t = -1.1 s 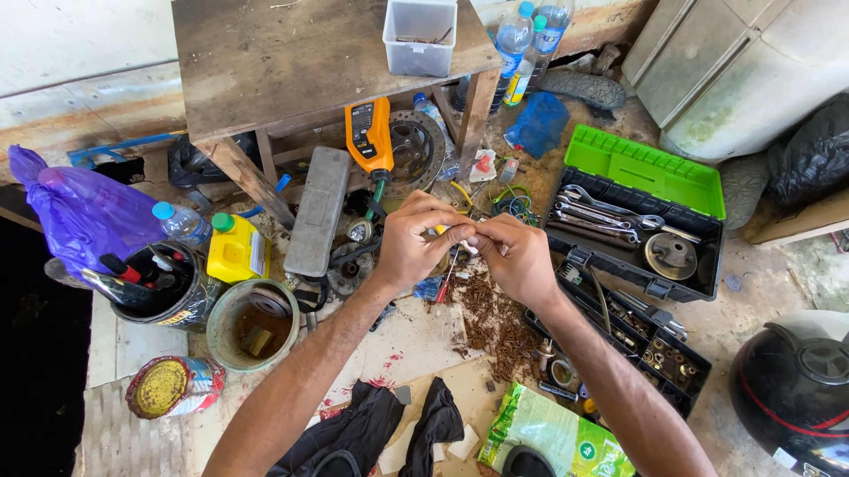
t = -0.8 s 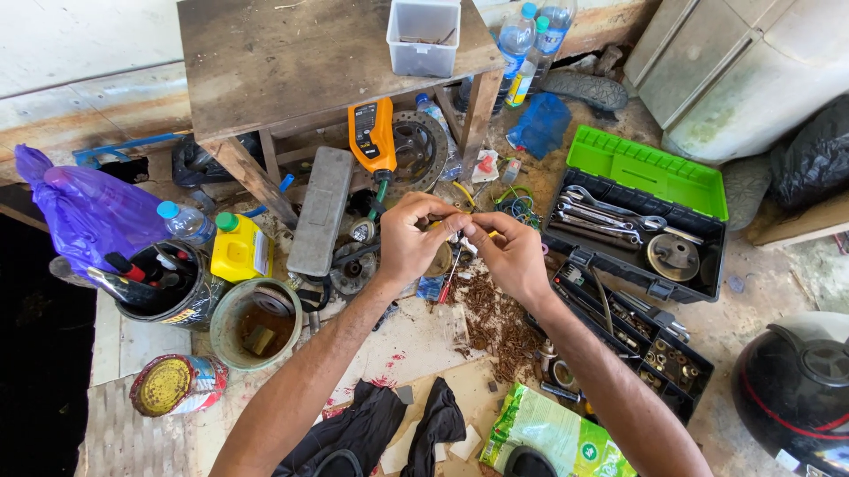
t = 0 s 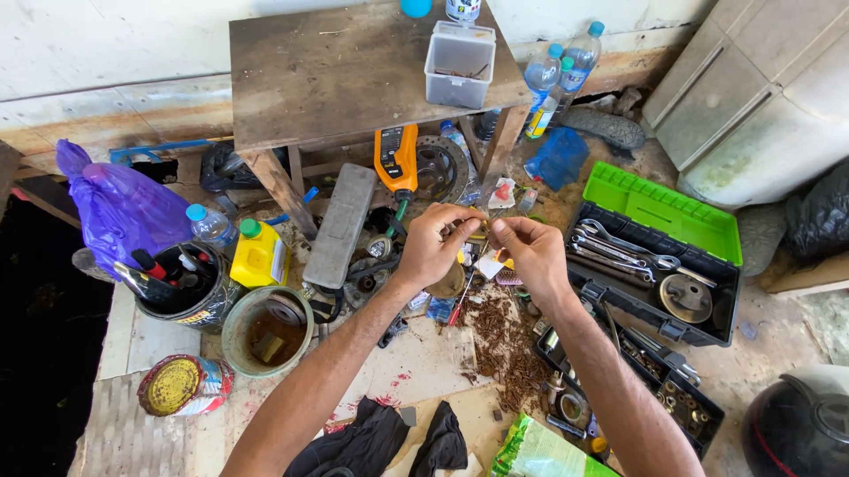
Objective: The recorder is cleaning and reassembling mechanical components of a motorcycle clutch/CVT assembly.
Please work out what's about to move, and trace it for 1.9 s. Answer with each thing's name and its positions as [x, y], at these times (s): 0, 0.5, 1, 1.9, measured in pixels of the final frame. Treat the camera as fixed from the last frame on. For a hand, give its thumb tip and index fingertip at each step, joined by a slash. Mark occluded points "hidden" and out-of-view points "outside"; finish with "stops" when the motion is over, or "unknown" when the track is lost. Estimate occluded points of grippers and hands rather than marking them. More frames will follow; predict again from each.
small thin rusty nail: [483, 223] [482, 221] [481, 180] [479, 115]
left hand: [478, 224]/[480, 217] [477, 226]/[472, 217] [462, 143]/[456, 117] [441, 129]/[441, 119]
right hand: [496, 225]/[490, 230] [497, 216]/[486, 229] [501, 157]/[498, 152] [485, 124]/[484, 118]

